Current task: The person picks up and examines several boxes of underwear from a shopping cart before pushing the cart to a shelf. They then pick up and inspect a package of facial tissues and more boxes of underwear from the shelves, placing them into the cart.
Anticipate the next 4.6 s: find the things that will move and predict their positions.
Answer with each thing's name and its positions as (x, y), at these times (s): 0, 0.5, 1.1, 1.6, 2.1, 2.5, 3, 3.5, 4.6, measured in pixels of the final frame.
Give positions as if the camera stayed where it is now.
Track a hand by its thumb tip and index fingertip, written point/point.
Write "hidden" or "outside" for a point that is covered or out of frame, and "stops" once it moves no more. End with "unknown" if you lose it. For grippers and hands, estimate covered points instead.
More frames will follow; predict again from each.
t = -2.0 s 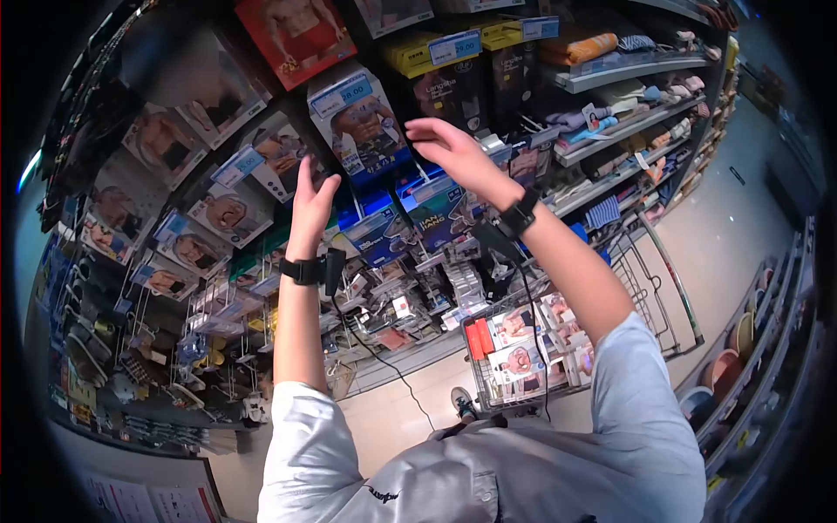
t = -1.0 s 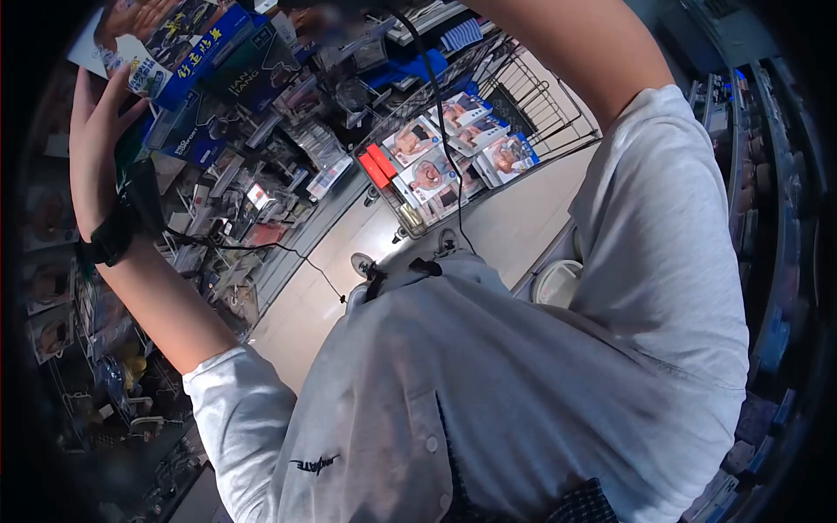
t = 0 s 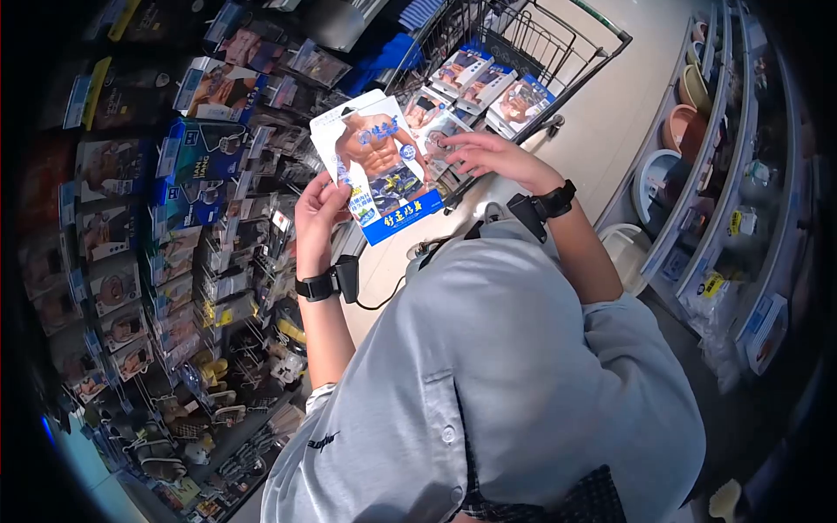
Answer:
white and blue underwear box: (378, 167) (370, 183) (366, 166) (343, 166) (289, 221) (303, 232) (308, 210) (301, 218) (335, 194)
left hand: (344, 187)/(341, 173) (339, 206)/(338, 193) (333, 196)/(335, 183) (320, 185)/(335, 168) (280, 217)/(314, 174) (285, 238)/(324, 188) (305, 235)/(309, 217) (304, 273)/(281, 236) (288, 231)/(286, 225)
right hand: (461, 153)/(446, 145) (424, 180)/(412, 171) (417, 179)/(401, 148) (405, 194)/(369, 161) (377, 268)/(343, 263) (377, 264)/(345, 258) (371, 228)/(355, 199) (372, 196)/(369, 209) (389, 186)/(384, 224)

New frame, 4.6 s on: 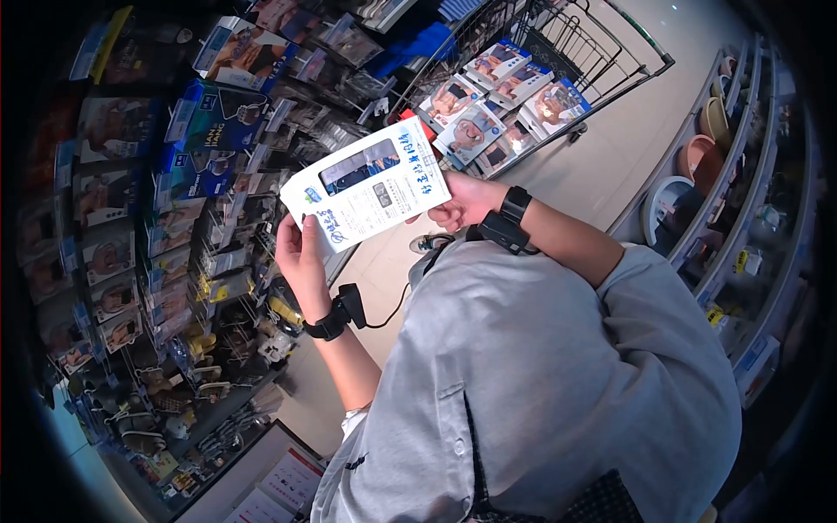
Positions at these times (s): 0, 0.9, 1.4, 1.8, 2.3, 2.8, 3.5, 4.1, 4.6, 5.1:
white and blue underwear box: (368, 184) (338, 225) (327, 274) (324, 292) (372, 281) (438, 194) (473, 202) (454, 205) stops
left hand: (308, 218)/(306, 210) (288, 258)/(289, 247) (292, 307)/(294, 302) (298, 320)/(287, 319) (337, 288)/(328, 270) (421, 221)/(411, 210) (467, 218)/(461, 223) (343, 218)/(350, 211) (139, 221)/(138, 203) (122, 63)/(148, 54)
right hand: (422, 182)/(411, 220) (402, 206)/(388, 239) (396, 238)/(379, 271) (382, 245)/(366, 271) (409, 247)/(404, 237) (463, 172)/(450, 163) (486, 188)/(480, 178) (422, 133)/(420, 135) (201, 45)/(195, 44) (141, 29)/(152, 13)

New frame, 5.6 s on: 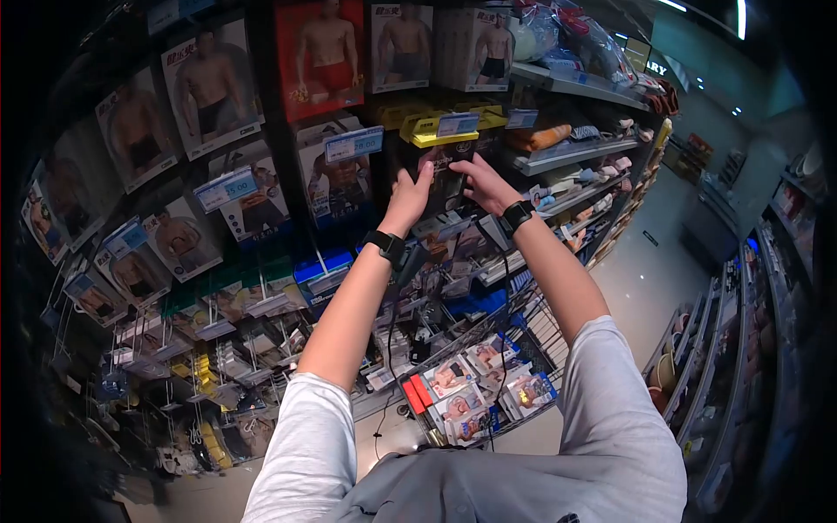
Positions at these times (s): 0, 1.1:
black and yellow underwear box: (442, 165) (472, 326)
left hand: (428, 164)/(406, 173) (454, 307)/(450, 306)
right hand: (452, 165)/(453, 154) (485, 337)/(504, 305)

